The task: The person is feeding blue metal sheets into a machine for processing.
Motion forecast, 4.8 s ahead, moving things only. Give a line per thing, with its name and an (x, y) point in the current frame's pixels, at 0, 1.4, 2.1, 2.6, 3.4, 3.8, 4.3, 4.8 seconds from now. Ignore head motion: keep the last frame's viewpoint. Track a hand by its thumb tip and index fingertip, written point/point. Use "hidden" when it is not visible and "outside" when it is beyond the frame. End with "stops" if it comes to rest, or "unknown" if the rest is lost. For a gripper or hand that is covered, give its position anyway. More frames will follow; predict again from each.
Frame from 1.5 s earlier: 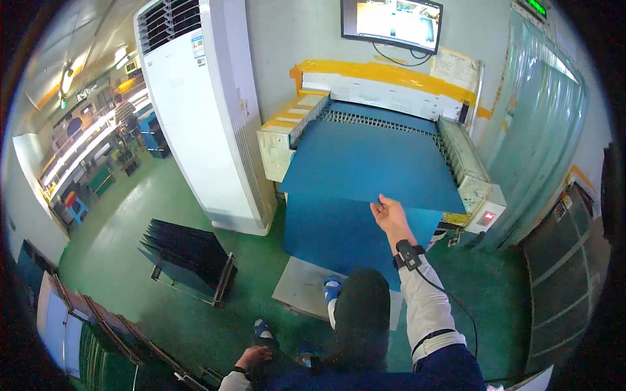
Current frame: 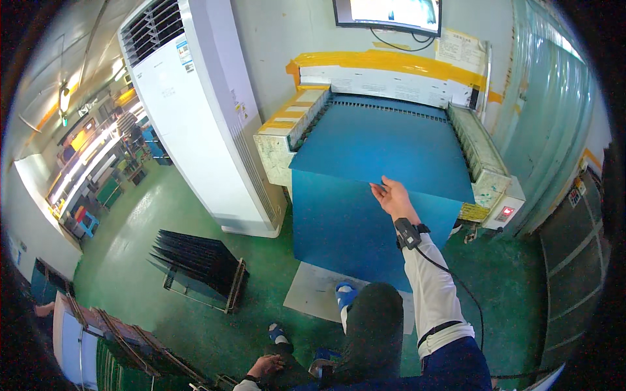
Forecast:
blue metal sheet: (381, 147) (399, 133) stops
right hand: (385, 178)/(384, 180) (389, 191)/(392, 180) (416, 191)/(417, 184) (408, 191)/(415, 186) (366, 212)/(366, 209) (365, 213)/(365, 211) stops

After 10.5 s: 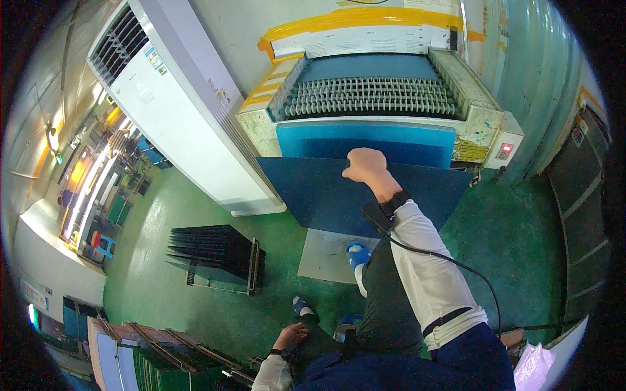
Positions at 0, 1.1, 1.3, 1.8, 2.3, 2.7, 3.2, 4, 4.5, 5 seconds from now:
blue metal sheet: hidden hidden (360, 197) (360, 197) (360, 197) (360, 197) (358, 199) (328, 113) (354, 79) (371, 92)

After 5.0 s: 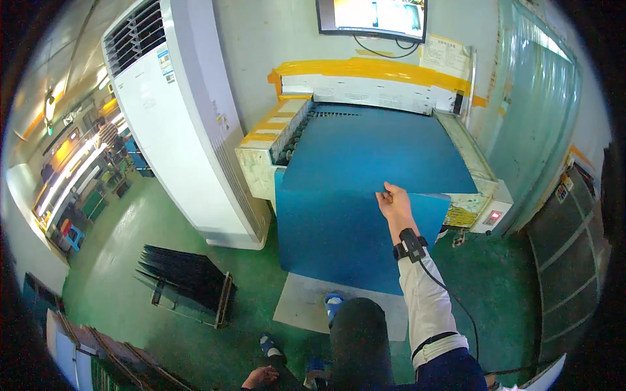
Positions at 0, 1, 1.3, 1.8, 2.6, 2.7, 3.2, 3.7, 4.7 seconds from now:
right hand: (386, 184)/(389, 186) (371, 183)/(369, 187) (370, 182)/(366, 187) (366, 178)/(359, 184) (449, 208)/(452, 204) (446, 209)/(447, 205) (446, 207)/(448, 203) (443, 207)/(445, 207) (452, 201)/(454, 208)

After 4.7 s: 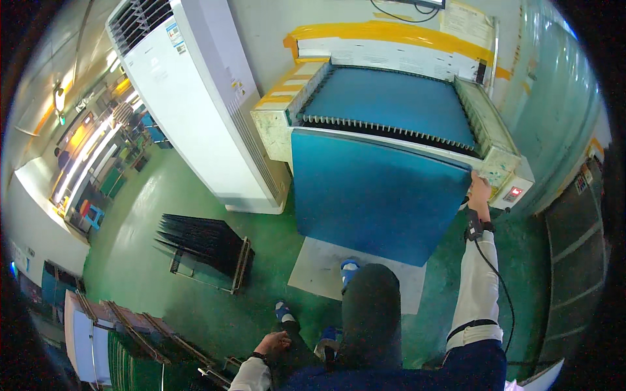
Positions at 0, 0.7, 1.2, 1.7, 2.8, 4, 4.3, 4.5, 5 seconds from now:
blue metal sheet: (370, 195) (375, 203) (373, 203) (372, 210) (363, 225) (370, 210) stops
left hand: (283, 333)/(287, 336) (281, 331)/(286, 334) (281, 337)/(282, 336) (280, 334)/(284, 336) (274, 180)/(259, 174) (280, 157)/(267, 154) (275, 160)/(270, 156) (272, 160)/(269, 158) (270, 163)/(262, 163)
right hand: (474, 171)/(475, 179) (476, 180)/(476, 185) (475, 178)/(475, 185) (480, 191)/(479, 195) (487, 217)/(485, 221) (485, 207)/(486, 210) (485, 211)/(486, 216) (486, 211)/(486, 215) (485, 205)/(486, 208)

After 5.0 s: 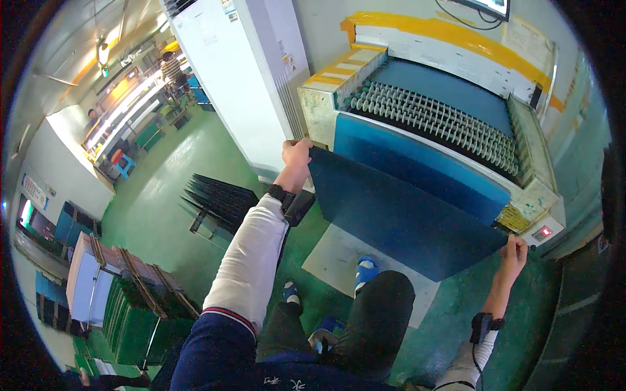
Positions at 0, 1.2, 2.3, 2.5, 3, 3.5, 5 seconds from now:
blue metal sheet: (399, 217) (400, 215) (356, 216) (351, 214) (360, 194) (439, 107) (437, 135)
left hand: (309, 144)/(301, 142) (313, 144)/(304, 144) (298, 215)/(296, 214) (290, 290)/(290, 289) (283, 313)/(286, 314) stops
right hand: (513, 238)/(513, 241) (515, 235)/(513, 237) (395, 217)/(402, 209) (393, 211)/(400, 196) (430, 185)/(441, 167) (525, 167)/(519, 157) (431, 167)/(429, 170)

